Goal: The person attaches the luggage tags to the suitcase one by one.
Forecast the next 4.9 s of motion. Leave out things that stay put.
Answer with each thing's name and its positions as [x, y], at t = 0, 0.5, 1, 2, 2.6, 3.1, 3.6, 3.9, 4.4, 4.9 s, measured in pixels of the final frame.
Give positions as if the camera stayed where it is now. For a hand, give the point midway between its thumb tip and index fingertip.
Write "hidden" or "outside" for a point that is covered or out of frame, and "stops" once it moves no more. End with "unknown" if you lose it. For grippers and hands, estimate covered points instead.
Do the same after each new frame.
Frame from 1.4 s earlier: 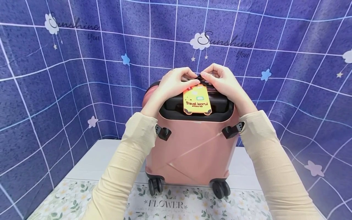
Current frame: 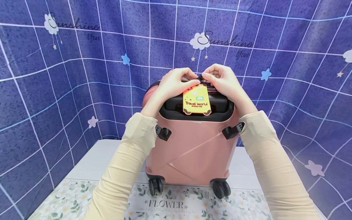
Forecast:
left hand: [195, 80] [195, 80] [194, 80] [193, 80] [184, 86] [184, 104] stops
right hand: [199, 75] [201, 72] [198, 73] [197, 77] [198, 78] [198, 77] [196, 74] [194, 70] [192, 73] [191, 74]

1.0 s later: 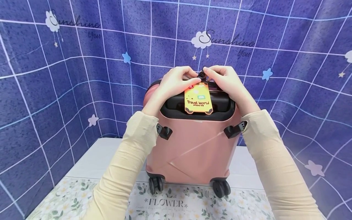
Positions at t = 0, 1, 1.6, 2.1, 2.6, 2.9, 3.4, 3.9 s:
left hand: [196, 79] [195, 79] [186, 84] [185, 103] [184, 103] [185, 102] [186, 105] [184, 105]

